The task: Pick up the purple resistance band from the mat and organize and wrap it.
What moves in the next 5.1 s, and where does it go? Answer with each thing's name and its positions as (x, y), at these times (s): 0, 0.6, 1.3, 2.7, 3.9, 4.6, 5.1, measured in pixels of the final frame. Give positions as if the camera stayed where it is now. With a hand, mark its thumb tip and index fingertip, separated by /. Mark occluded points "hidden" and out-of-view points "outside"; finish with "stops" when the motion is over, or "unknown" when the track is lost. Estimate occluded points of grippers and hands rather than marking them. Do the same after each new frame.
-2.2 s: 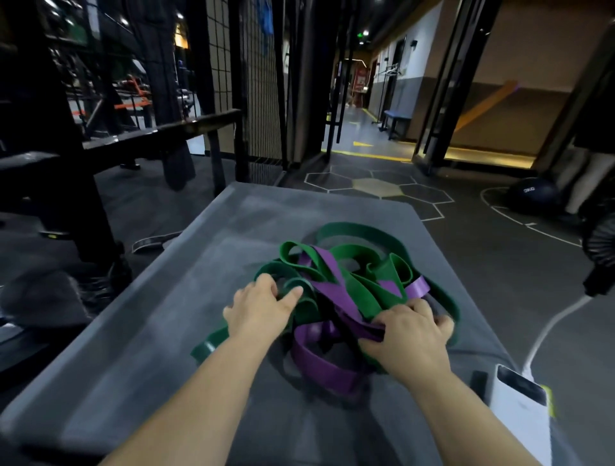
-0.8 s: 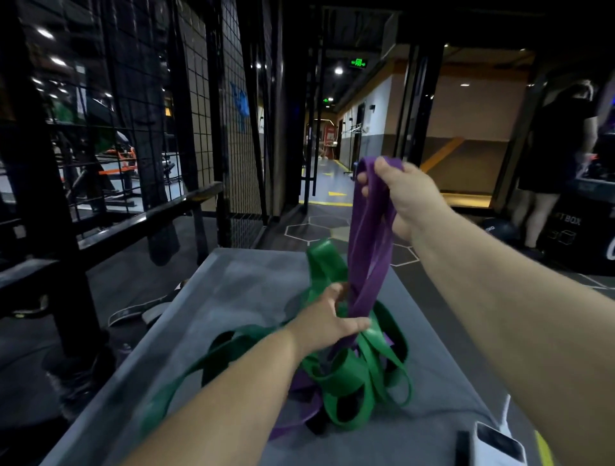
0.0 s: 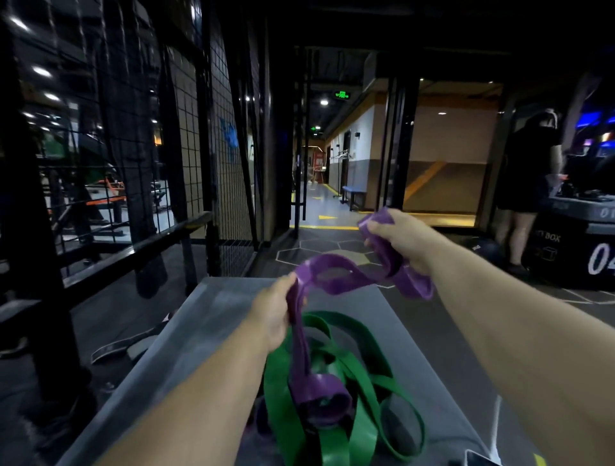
purple resistance band: (332, 279) (325, 298) (337, 288) outside outside outside outside
left hand: (296, 277)/(306, 290) (330, 217)/(335, 212) (257, 187)/(321, 230) (274, 443)/(283, 419) outside outside/(282, 452) outside
right hand: (368, 226)/(368, 227) (305, 250)/(307, 240) (309, 253)/(304, 230) outside outside/(327, 370) (321, 446)/(322, 425) (308, 443)/outside

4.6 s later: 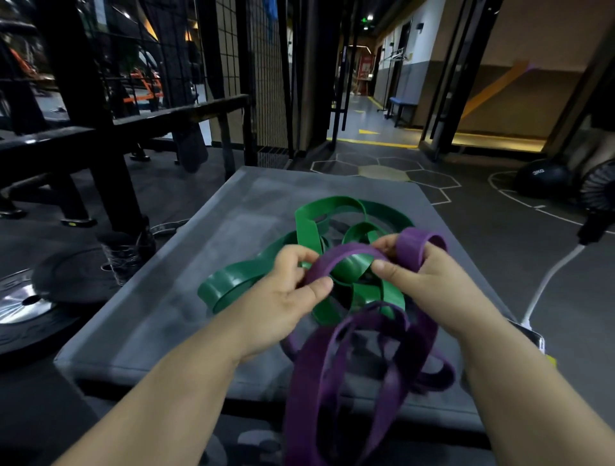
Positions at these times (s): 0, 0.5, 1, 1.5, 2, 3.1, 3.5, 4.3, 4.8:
purple resistance band: (365, 336) (370, 335) (334, 344) (348, 365) (362, 346) (330, 366) (331, 365) (352, 374) (397, 352)
left hand: (331, 278)/(328, 266) (354, 311)/(331, 292) (319, 297)/(310, 290) (317, 327)/(317, 318) (322, 296)/(317, 314) (322, 244)/(335, 259) (330, 260)/(351, 272) (352, 294)/(324, 266) (370, 298)/(377, 303)
right hand: (366, 268)/(367, 254) (356, 257)/(336, 283) (335, 274)/(307, 309) (321, 328)/(312, 338) (370, 288)/(349, 298) (345, 331)/(320, 341) (361, 348)/(341, 344) (370, 327)/(343, 367) (417, 271)/(365, 260)

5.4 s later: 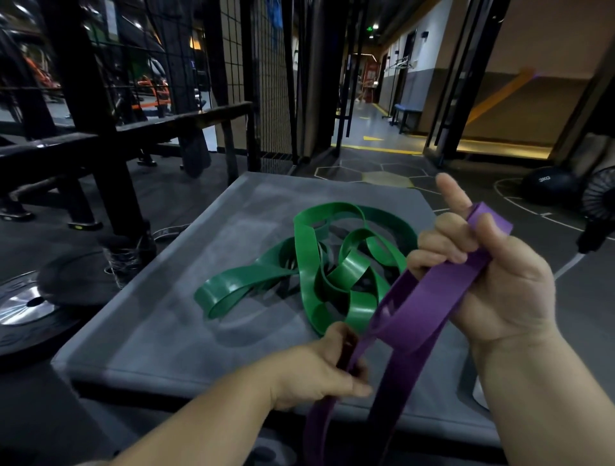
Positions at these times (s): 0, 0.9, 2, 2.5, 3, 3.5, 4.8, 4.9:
purple resistance band: (408, 322) (375, 317) (380, 320) (351, 360) (334, 375) (348, 389) (372, 347) (378, 348)
left hand: (371, 394)/(365, 352) (362, 335)/(334, 316) (337, 274)/(328, 272) (326, 284)/(324, 285) (299, 300)/(297, 313) (337, 284)/(361, 309) (343, 287)/(365, 289) (349, 297)/(376, 322)
right hand: (458, 217)/(425, 185) (359, 276)/(374, 224) (385, 271)/(351, 312) (335, 366)/(321, 352) (335, 340)/(317, 414) (367, 284)/(376, 341) (385, 315)/(324, 270) (382, 290)/(327, 257)

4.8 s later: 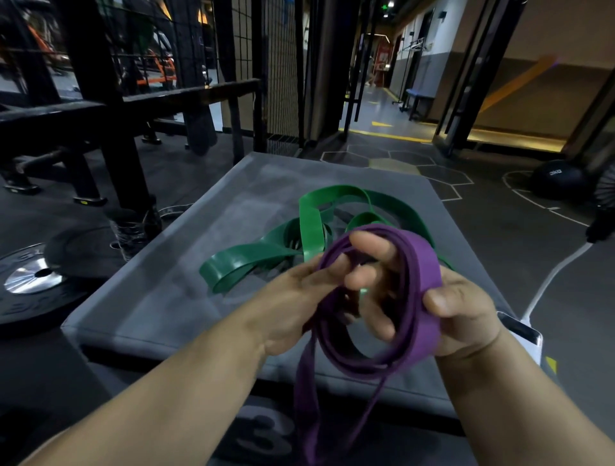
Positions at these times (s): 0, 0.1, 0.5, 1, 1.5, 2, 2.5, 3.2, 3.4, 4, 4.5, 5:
purple resistance band: (375, 322) (380, 323) (394, 297) (420, 287) (410, 287) (392, 292) (361, 308) (374, 311) (386, 311) (355, 325) (349, 342) (371, 353)
left hand: (348, 264)/(369, 267) (353, 274)/(379, 299) (366, 341)/(375, 302) (340, 363)/(353, 351) (349, 302)/(357, 305) (344, 307)/(354, 311) (341, 311)/(342, 279) (371, 285)/(368, 300) (375, 328)/(383, 322) (313, 233)/(317, 230) (321, 246)/(334, 253) (347, 255)/(346, 307)
right hand: (390, 290)/(330, 244) (387, 266)/(333, 233) (409, 251)/(396, 177) (475, 208)/(463, 152) (429, 219)/(467, 172) (396, 230)/(443, 189) (354, 262)/(380, 212) (389, 228)/(362, 264) (413, 222)/(383, 254) (353, 271)/(338, 301) (367, 264)/(327, 329) (403, 250)/(382, 319)

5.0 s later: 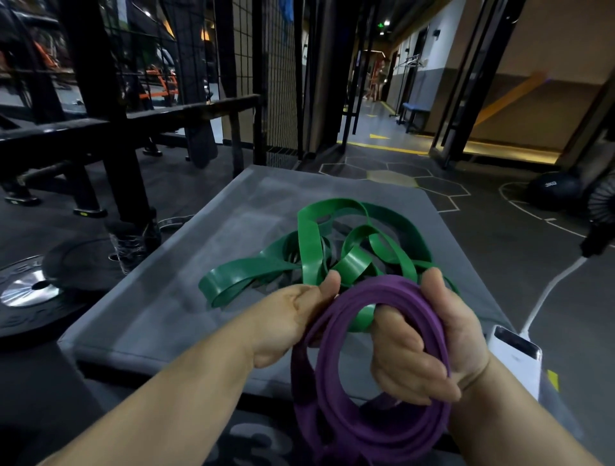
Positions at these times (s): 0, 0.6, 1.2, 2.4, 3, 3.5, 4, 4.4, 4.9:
purple resistance band: (370, 370) (364, 367) (377, 343) (436, 295) (427, 299) (391, 305) (383, 303) (343, 324) (385, 305)
left hand: (345, 271)/(344, 322) (364, 280)/(356, 296) (349, 285)/(367, 325) (319, 268)/(312, 284) (353, 317)/(369, 322) (363, 304)/(364, 305) (350, 294)/(360, 303) (346, 260)/(358, 280) (356, 329)/(360, 321)
right hand: (400, 266)/(381, 336) (395, 257)/(361, 333) (394, 281)/(351, 292) (511, 210)/(446, 193) (514, 205)/(489, 186) (406, 249)/(407, 205) (397, 246)/(390, 217) (342, 271)/(332, 286) (396, 257)/(391, 253)

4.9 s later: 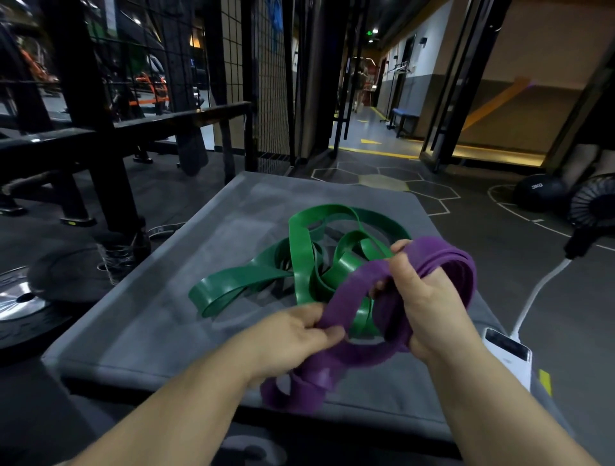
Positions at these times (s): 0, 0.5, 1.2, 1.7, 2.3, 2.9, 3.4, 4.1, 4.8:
purple resistance band: (375, 312) (337, 319) (337, 345) (341, 347) (373, 305) (369, 289) (369, 293) (390, 313) (367, 297)
left hand: (347, 337)/(351, 328) (326, 286)/(326, 286) (340, 285)/(327, 289) (351, 306)/(337, 286) (313, 333)/(335, 315) (313, 297)/(328, 283) (311, 295)/(306, 268) (362, 318)/(351, 298) (273, 233)/(273, 245)
right hand: (383, 265)/(380, 260) (326, 322)/(319, 318) (315, 341)/(308, 341) (339, 334)/(324, 332) (407, 251)/(389, 260) (422, 252)/(403, 264) (423, 254)/(406, 264) (424, 262)/(401, 271) (390, 265)/(385, 288)

